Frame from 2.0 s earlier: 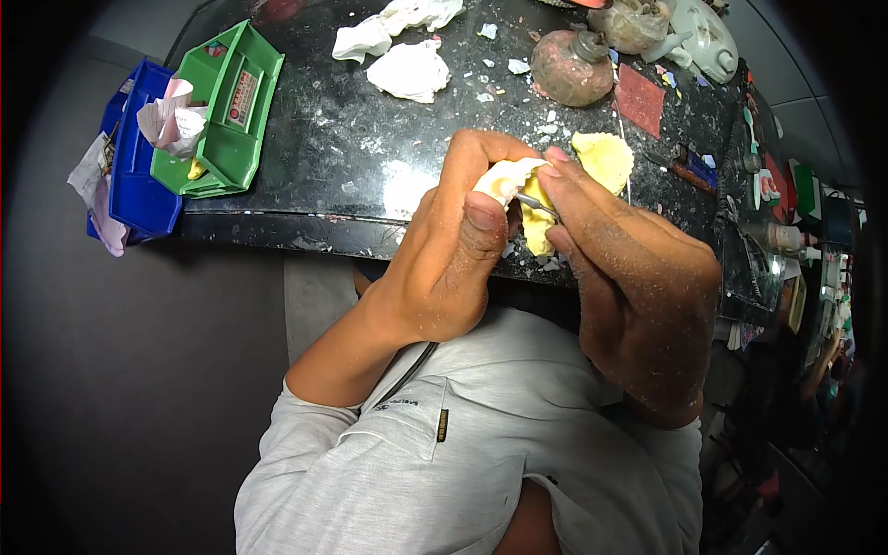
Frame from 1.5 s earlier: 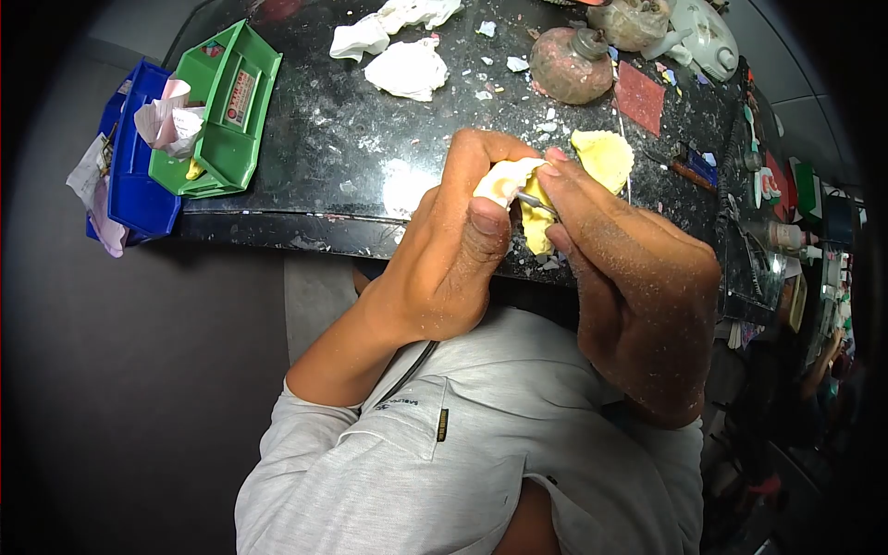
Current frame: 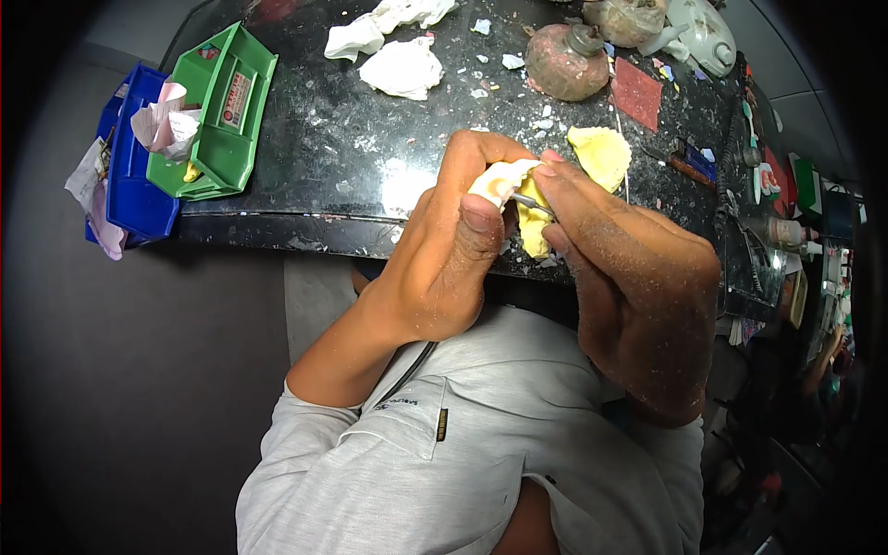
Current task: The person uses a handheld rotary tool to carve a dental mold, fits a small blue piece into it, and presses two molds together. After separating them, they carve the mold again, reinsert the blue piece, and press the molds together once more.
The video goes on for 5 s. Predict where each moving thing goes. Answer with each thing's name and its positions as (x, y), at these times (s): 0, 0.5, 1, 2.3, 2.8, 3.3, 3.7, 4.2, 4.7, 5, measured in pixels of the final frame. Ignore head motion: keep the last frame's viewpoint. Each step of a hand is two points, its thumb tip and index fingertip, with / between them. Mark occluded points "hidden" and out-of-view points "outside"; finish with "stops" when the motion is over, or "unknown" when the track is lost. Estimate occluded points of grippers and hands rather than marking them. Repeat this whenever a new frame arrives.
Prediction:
yellow horseshoe-shaped dental mold with pink patch: (526, 194) (526, 195) (529, 195) (509, 253) (506, 256) (503, 259) (487, 299) (490, 303) (490, 299) (493, 296)
dark handheld rotary tool: (541, 208) (541, 211) (543, 209) (528, 217) (523, 220) (522, 221) (535, 254) (534, 257) (535, 254) (542, 247)
left hand: (472, 204)/(524, 166) (474, 205)/(526, 166) (475, 205)/(528, 169) (425, 140)/(529, 219) (440, 131)/(531, 223) (439, 127)/(530, 226) (474, 162)/(514, 273) (483, 169)/(513, 276) (480, 168)/(509, 268) (479, 156)/(521, 293)
right hand: (568, 235)/(550, 186) (562, 239)/(544, 187) (565, 236)/(548, 188) (566, 241)/(543, 198) (551, 245)/(531, 201) (550, 242)/(527, 200) (562, 266)/(530, 213) (568, 271)/(539, 228) (564, 267)/(536, 224) (574, 268)/(544, 225)

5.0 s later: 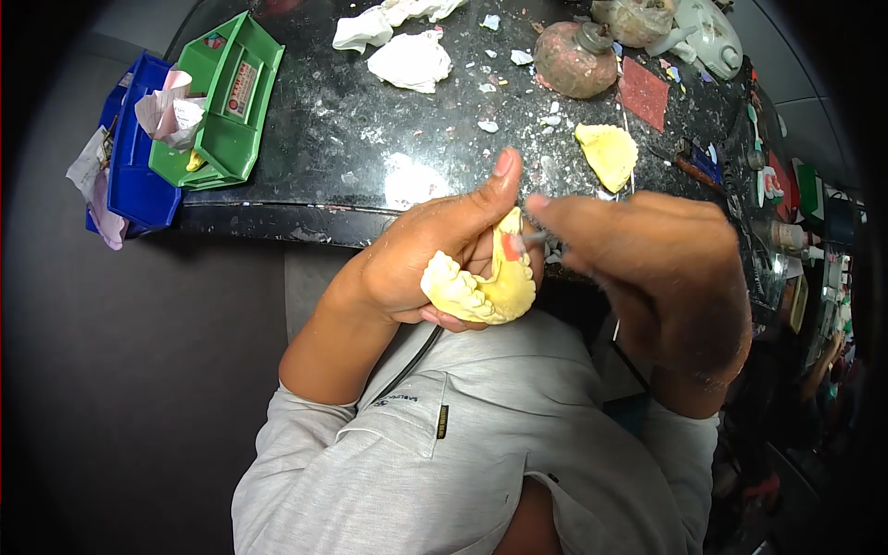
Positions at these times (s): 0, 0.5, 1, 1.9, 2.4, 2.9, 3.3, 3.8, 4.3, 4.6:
yellow horseshoe-shaped dental mold with pink patch: (499, 290) (518, 206) (516, 154) (580, 244) (566, 281) (573, 304) (560, 302) (527, 245) (580, 300) (579, 351)
yellow rounded upper dental mold: (608, 154) (608, 154) (608, 154) (667, 164) (687, 308) (634, 334) (613, 306) (578, 250) (597, 284) (592, 320)
dark handheld rotary tool: (551, 241) (681, 151) (682, 160) hidden hidden (736, 257) stops
left hand: (489, 149)/(528, 287) (422, 110)/(548, 177) (429, 119)/(514, 93) (461, 312)/(569, 140) (553, 407)/(563, 149) (578, 394)/(581, 187) (575, 392)/(583, 175) (548, 308)/(555, 166) (519, 287)/(609, 259) (458, 306)/(614, 280)
right hand: (581, 263)/(553, 219) (678, 151)/(683, 138) (672, 157)/(680, 142) (646, 199)/(679, 138) (629, 373)/(709, 227) (560, 406)/(663, 260) (555, 378)/(659, 240) (533, 322)/(604, 198) (568, 314)/(609, 241) (590, 349)/(637, 293)

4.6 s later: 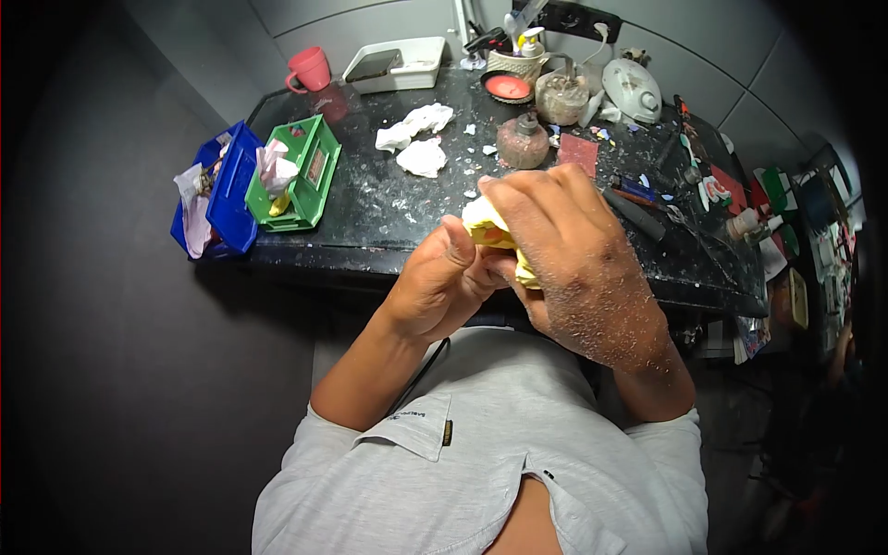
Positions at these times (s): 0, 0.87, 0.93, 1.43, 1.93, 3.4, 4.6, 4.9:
yellow horseshoe-shaped dental mold with pink patch: (494, 239) (604, 222) (611, 214) (609, 158) (637, 267) (815, 337) (584, 324) (586, 286)
yellow rounded upper dental mold: (491, 216) (596, 60) (596, 39) outside outside (780, 110) (595, 233) (591, 221)
left hand: (432, 218)/(517, 220) (413, 158)/(486, 157) (432, 164)/(480, 167) (478, 192)/(492, 191) (484, 197)/(496, 194) (487, 203)/(497, 201) (500, 220)/(507, 209) (510, 232)/(513, 211)

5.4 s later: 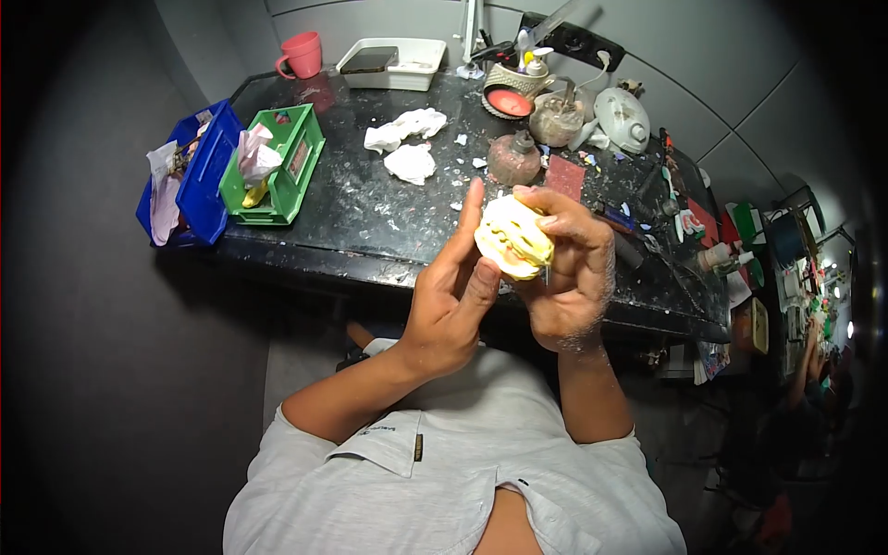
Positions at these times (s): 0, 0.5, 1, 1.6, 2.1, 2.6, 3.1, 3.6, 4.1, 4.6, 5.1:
yellow horseshoe-shaped dental mold with pink patch: (508, 254) (493, 248) (489, 251) (484, 247) (477, 249) (396, 213) (419, 226) (474, 273) (470, 268) (439, 231) (446, 235)
yellow rounded upper dental mold: (518, 228) (516, 245) (510, 248) (503, 248) (497, 248) (576, 235) (589, 244) (589, 244) (589, 244) (589, 250) (618, 244)
small blue piece: hidden hidden hidden hidden hidden (490, 256) (488, 254) (463, 254) (444, 265) (416, 250) (426, 255)
left hand: (496, 270)/(478, 189) (484, 250)/(483, 194) (477, 247)/(486, 208) (485, 250)/(483, 205) (480, 244)/(481, 212) (366, 204)/(408, 188) (386, 210)/(431, 197) (425, 216)/(498, 249) (427, 220)/(497, 248) (381, 218)/(448, 201) (388, 226)/(450, 201)
right hand: (503, 276)/(548, 221) (503, 290)/(526, 277) (498, 291)/(525, 274) (508, 275)/(525, 266) (503, 274)/(522, 265) (599, 233)/(597, 218) (501, 258)/(501, 248) (486, 256)/(475, 239) (556, 238)/(564, 213) (567, 258)/(599, 240) (619, 246)/(615, 216)

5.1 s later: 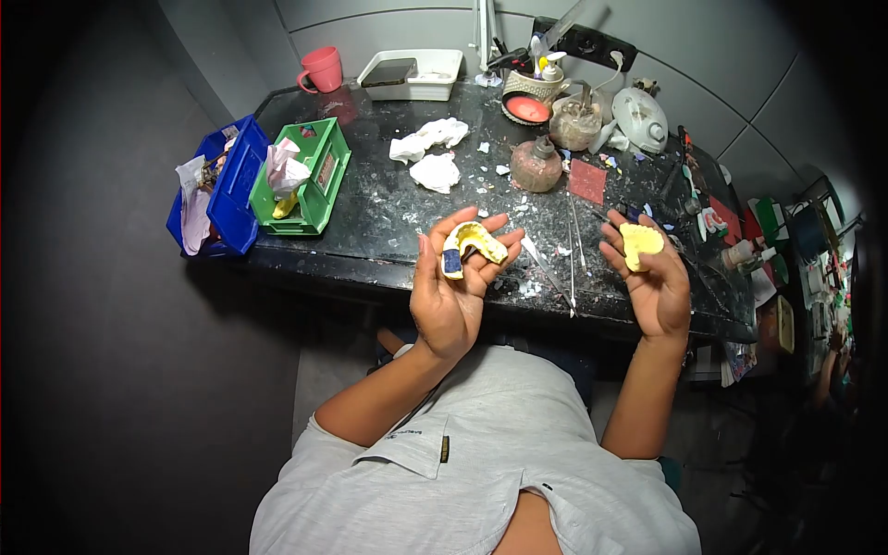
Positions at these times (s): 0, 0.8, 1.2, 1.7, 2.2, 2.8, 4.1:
yellow horseshoe-shaped dental mold with pink patch: (472, 241) (479, 253) (473, 260) (481, 262) (488, 263) (513, 269) (513, 263)
yellow rounded upper dental mold: (640, 244) (513, 247) (490, 257) (495, 262) (503, 265) (536, 269) (539, 264)
small blue piece: (452, 261) (476, 275) (470, 269) (477, 282) (486, 285) (518, 291) (520, 277)
left hand: (415, 234)/(474, 208) (431, 253)/(484, 218) (438, 253)/(487, 217) (447, 258)/(497, 221) (456, 280)/(500, 221) (495, 283)/(492, 193) (498, 274)/(513, 212)
right hand: (642, 247)/(637, 217) (490, 268)/(519, 229) (475, 278)/(508, 235) (489, 298)/(508, 231) (496, 303)/(515, 229) (522, 308)/(542, 234) (521, 303)/(547, 233)

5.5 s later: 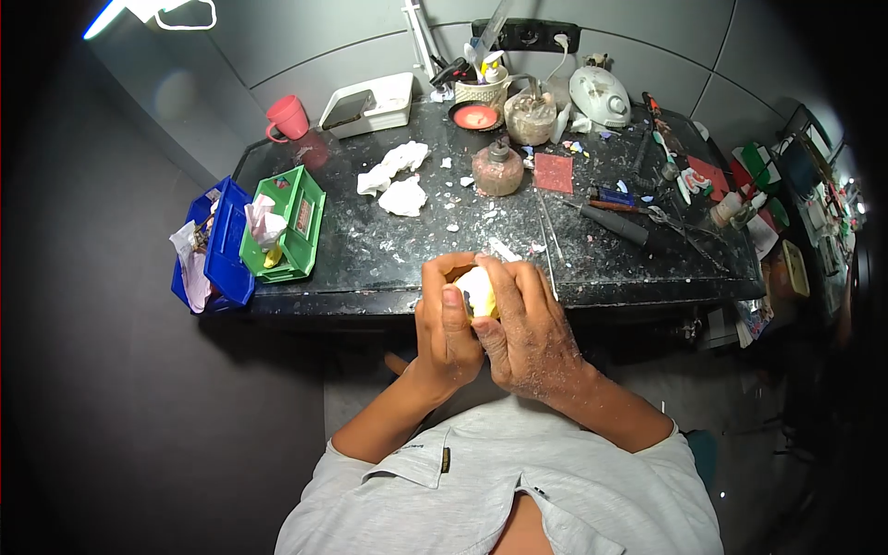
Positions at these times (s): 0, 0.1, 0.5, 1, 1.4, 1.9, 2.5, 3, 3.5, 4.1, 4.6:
yellow horseshoe-shaped dental mold with pink patch: (463, 291) (460, 300) (458, 317) (462, 319) (471, 324) (475, 320) (483, 295) (478, 321) (474, 332) (471, 332) (471, 338)
yellow rounded upper dental mold: (480, 291) (477, 300) (480, 323) (484, 328) (492, 327) (492, 325) (500, 297) (490, 318) (483, 327) (484, 325) (482, 334)
small blue piece: (468, 301) (465, 313) (468, 323) (472, 337) (476, 349) hidden hidden hidden hidden hidden (473, 352)
left hand: (445, 288)/(474, 261) (441, 298)/(465, 261) (457, 322)/(455, 271) (473, 332)/(458, 273) (471, 362)/(471, 272) (465, 341)/(478, 284) (465, 291)/(491, 264) (459, 299)/(486, 293) (473, 304)/(477, 300) (455, 307)/(476, 308) (455, 313)/(483, 311)
right hand: (471, 323)/(488, 257) (470, 335)/(485, 263) (468, 361)/(486, 285) (479, 368)/(480, 281) (482, 378)/(494, 283) (488, 363)/(497, 282) (495, 331)/(508, 264) (491, 343)/(492, 285) (482, 352)/(484, 291) (491, 348)/(483, 290) (485, 362)/(484, 302)

